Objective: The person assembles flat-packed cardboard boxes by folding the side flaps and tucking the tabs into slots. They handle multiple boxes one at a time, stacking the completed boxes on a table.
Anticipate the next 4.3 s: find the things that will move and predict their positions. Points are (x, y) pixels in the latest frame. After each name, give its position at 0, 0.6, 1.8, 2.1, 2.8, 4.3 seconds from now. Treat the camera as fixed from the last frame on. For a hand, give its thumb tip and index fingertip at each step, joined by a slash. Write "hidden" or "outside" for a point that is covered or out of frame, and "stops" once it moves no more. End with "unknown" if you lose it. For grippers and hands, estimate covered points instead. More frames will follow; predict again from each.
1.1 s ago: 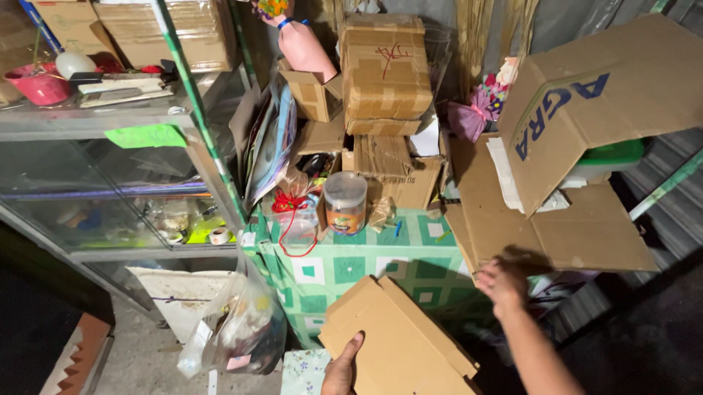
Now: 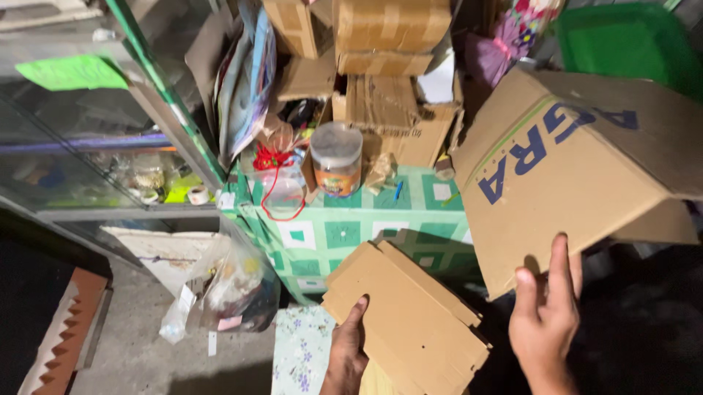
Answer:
stack of flat cardboard box blanks: (404, 320) (378, 335) outside outside outside outside
large AGRA cardboard sheet: (571, 170) (517, 305) outside outside outside outside
left hand: (364, 301)/(369, 297) (363, 327)/(361, 319) (332, 379)/(339, 356) outside/(311, 381) outside outside
right hand: (525, 272)/(559, 240) (475, 393)/(520, 366) outside outside (478, 313)/(502, 343) outside

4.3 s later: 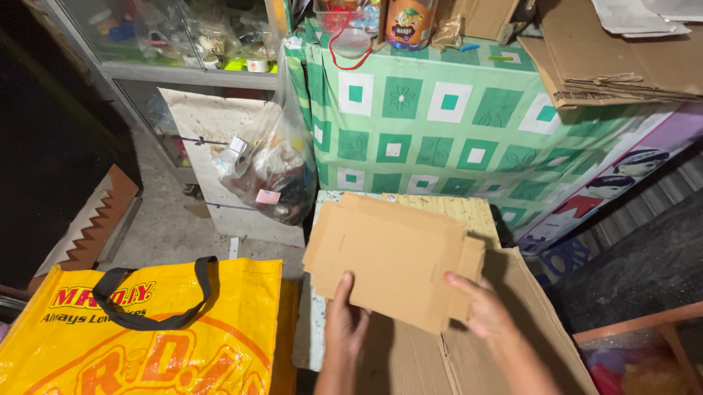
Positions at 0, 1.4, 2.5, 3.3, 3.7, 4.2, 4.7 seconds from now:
stack of flat cardboard box blanks: (390, 261) (405, 298) (399, 334) (394, 331) (397, 328) stops
left hand: (346, 279)/(347, 266) (363, 317)/(346, 282) (354, 341)/(346, 335) (352, 336)/(324, 346) (392, 346)/(397, 314) (416, 382)/(396, 327) (410, 365)/(398, 328)
right hand: (449, 278)/(444, 262) (461, 319)/(458, 300) (456, 334)/(451, 330) (447, 333)/(456, 333) (453, 338)/(474, 325) (457, 332)/(477, 320) (483, 303)/(484, 293)

